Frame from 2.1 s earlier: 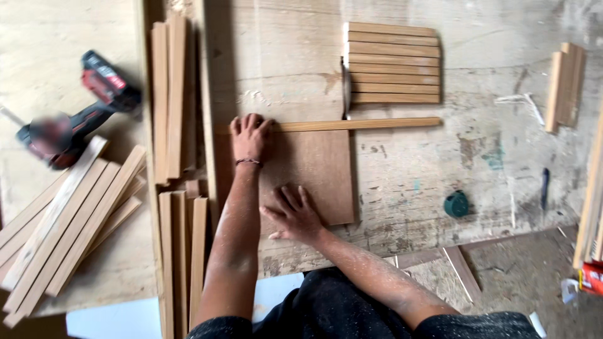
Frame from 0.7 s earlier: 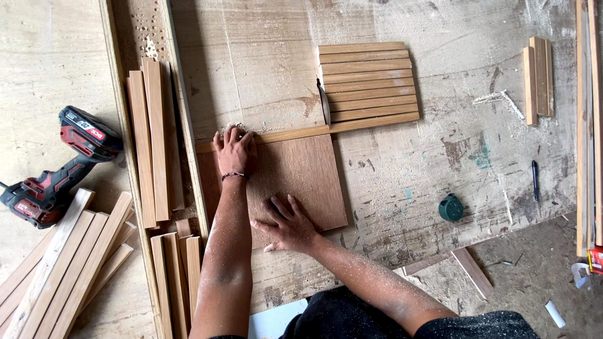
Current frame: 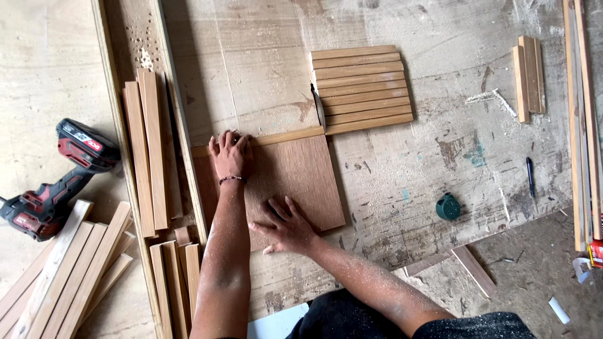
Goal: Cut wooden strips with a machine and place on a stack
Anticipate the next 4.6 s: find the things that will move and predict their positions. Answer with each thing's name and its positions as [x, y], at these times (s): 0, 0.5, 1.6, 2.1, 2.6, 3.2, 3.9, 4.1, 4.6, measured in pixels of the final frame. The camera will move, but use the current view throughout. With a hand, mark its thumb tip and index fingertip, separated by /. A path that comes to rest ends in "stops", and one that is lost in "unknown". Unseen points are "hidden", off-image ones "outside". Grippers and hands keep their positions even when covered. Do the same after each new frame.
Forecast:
plywood push board: [269, 191] [281, 229] [337, 203] stops
wooden strip: [259, 141] [266, 167] hidden hidden hidden hidden hidden hidden hidden
long wooden strip: [573, 127] [573, 127] [573, 127] [570, 132] [599, 114] [584, 102] [578, 110] [561, 142] [448, 183]
left hand: [247, 142]/[248, 139] [257, 177]/[258, 169] unknown
right hand: [266, 254]/[251, 225] [275, 292]/[259, 265] [375, 267]/[376, 267] [564, 234]/[576, 239] [584, 221]/[584, 216] outside/[594, 160] outside outside/[589, 158] [497, 178]/[486, 184]

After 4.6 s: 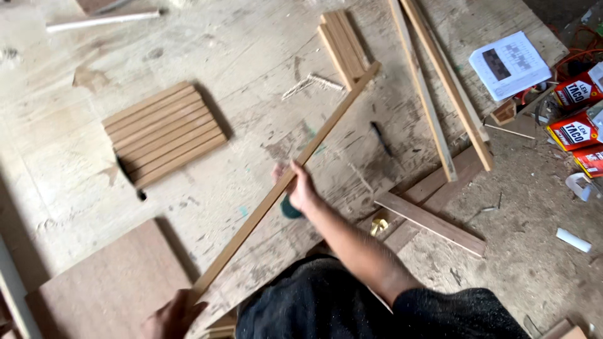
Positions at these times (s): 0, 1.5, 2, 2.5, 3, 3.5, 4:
plywood push board: [108, 282] [120, 296] [116, 294] [104, 279] [98, 277] [96, 276] [90, 275]
long wooden strip: [285, 179] [148, 210] [152, 202] [146, 189] [149, 184] [156, 180] [161, 176]
left hand: [204, 299]/[191, 295] [93, 257]/[83, 254] [86, 259]/[83, 253] [68, 245]/[69, 242] [65, 242]/[69, 237] [68, 240]/[70, 234] [66, 238]/[68, 232]
right hand: [288, 163]/[281, 174] outside outside/[95, 337] outside/[78, 324] outside/[74, 321] outside/[73, 319] outside/[71, 317]

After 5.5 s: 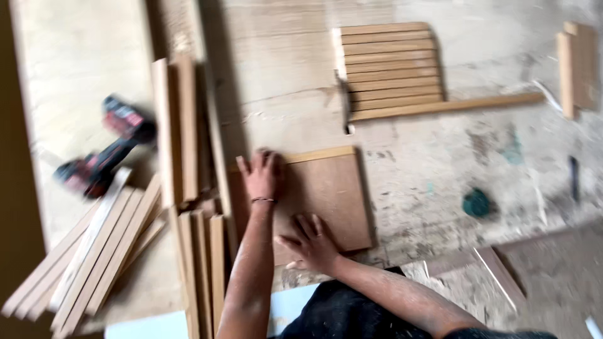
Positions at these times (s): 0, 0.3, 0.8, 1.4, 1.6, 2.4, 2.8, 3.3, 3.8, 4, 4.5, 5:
plywood push board: [301, 209] [301, 218] [301, 218] [301, 218] [301, 218] [301, 218] [301, 218] [299, 216] [296, 211] [297, 205] [296, 194] [294, 191]
long wooden strip: [447, 106] [447, 106] [447, 106] [448, 106] [471, 125] [413, 198] [368, 190] [339, 155] [338, 151] [336, 144] [335, 135] [334, 132]
short cut wooden strip: [297, 157] [269, 124] [166, 132] [176, 136] stops
left hand: [274, 166]/[272, 154] [253, 150]/[262, 139] [177, 147]/[172, 143] [338, 258]/[333, 247] [365, 234]/[361, 226] [305, 226]/[296, 208] [312, 207]/[311, 186] [278, 166]/[276, 157] [270, 168]/[273, 158] [269, 160]/[269, 152] [266, 147]/[266, 143] [265, 144]/[266, 140]
right hand: [290, 270]/[279, 241] [291, 273]/[276, 243] [297, 271]/[285, 236] [477, 117]/[474, 96] [500, 130]/[490, 116] [363, 213]/[357, 201] [324, 213]/[315, 208] [302, 282]/[287, 246] [294, 268]/[282, 237] [294, 267]/[281, 232] [293, 258]/[279, 224] [291, 252]/[278, 219]

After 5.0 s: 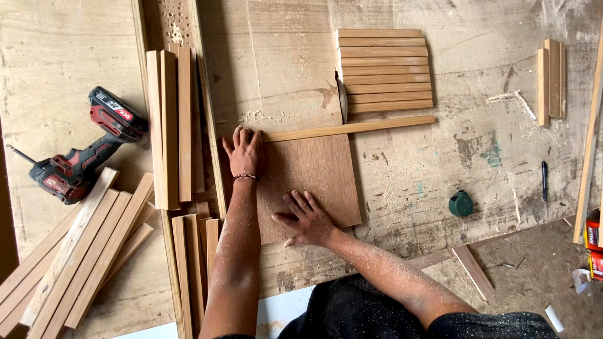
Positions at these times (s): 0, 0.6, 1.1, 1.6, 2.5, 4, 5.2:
plywood push board: [289, 188] [288, 181] [288, 178] [286, 177] [301, 214] [288, 203] [288, 203]
long wooden strip: [328, 130] [325, 125] [324, 123] [282, 125] [290, 162] hidden hidden
long wooden strip with pale side: [590, 141] [590, 141] [590, 141] [590, 141] hidden outside outside
left hand: [258, 140]/[259, 136] [256, 135]/[257, 131] [255, 133]/[256, 128] [254, 131]/[255, 125] [265, 179]/[273, 165] [378, 242]/[381, 225] outside
right hand: [286, 250]/[272, 217] [285, 244]/[272, 211] [284, 241]/[271, 208] [284, 238]/[271, 206] [300, 282]/[286, 248] [566, 233]/[580, 232] outside

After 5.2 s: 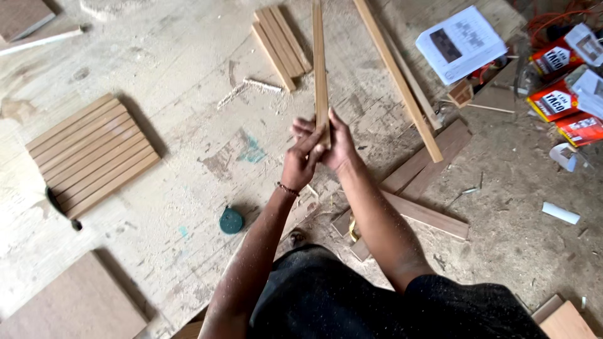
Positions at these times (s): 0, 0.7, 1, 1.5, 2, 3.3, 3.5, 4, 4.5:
plywood push board: [75, 303] [75, 303] [75, 303] [75, 303] outside outside outside outside outside
long wooden strip with pale side: [320, 71] [291, 128] [227, 157] [67, 276] [98, 230] [87, 225] [85, 223] [89, 215] [105, 204]
left hand: [326, 147]/[328, 127] [283, 259]/[276, 258] [150, 328]/[144, 313] outside [54, 287]/[47, 278] [16, 287]/[19, 284] [10, 286]/[15, 282] [6, 279]/[12, 277] [9, 276]/[14, 273]
right hand: [330, 110]/[311, 120] [294, 106]/[288, 108] [235, 154]/[231, 163] [119, 262]/[125, 271] outside outside outside outside outside

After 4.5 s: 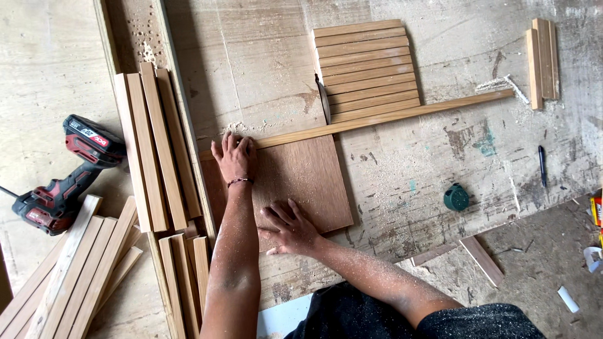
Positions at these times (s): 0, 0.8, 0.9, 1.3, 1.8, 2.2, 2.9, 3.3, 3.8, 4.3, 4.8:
plywood push board: [277, 193] [274, 187] [275, 187] [273, 186] [273, 183] [280, 208] [287, 225] stops
long wooden strip with pale side: [358, 123] [355, 118] [355, 118] [355, 117] [425, 103] [425, 103] [425, 103] [425, 103] [423, 105] [448, 137] [430, 183]
short cut wooden strip: hidden hidden hidden hidden [265, 132] [268, 156] [141, 151] [118, 150] [119, 153] stops
left hand: [249, 144]/[249, 143] [249, 138]/[248, 138] [248, 138]/[248, 136] [247, 135]/[247, 135] [247, 135]/[247, 135] [251, 161]/[250, 160] [146, 162]/[131, 152] [127, 165]/[114, 169] [304, 248]/[288, 246] [371, 197]/[364, 185] [338, 211]/[335, 198]
right hand: [269, 255]/[257, 230] [268, 249]/[257, 225] [269, 249]/[257, 224] [268, 249]/[256, 223] [268, 247]/[256, 221] [276, 276]/[264, 251] [277, 285]/[261, 261] [283, 286]/[272, 251] [457, 116]/[462, 98] [483, 134]/[478, 122] [473, 175]/[463, 160]

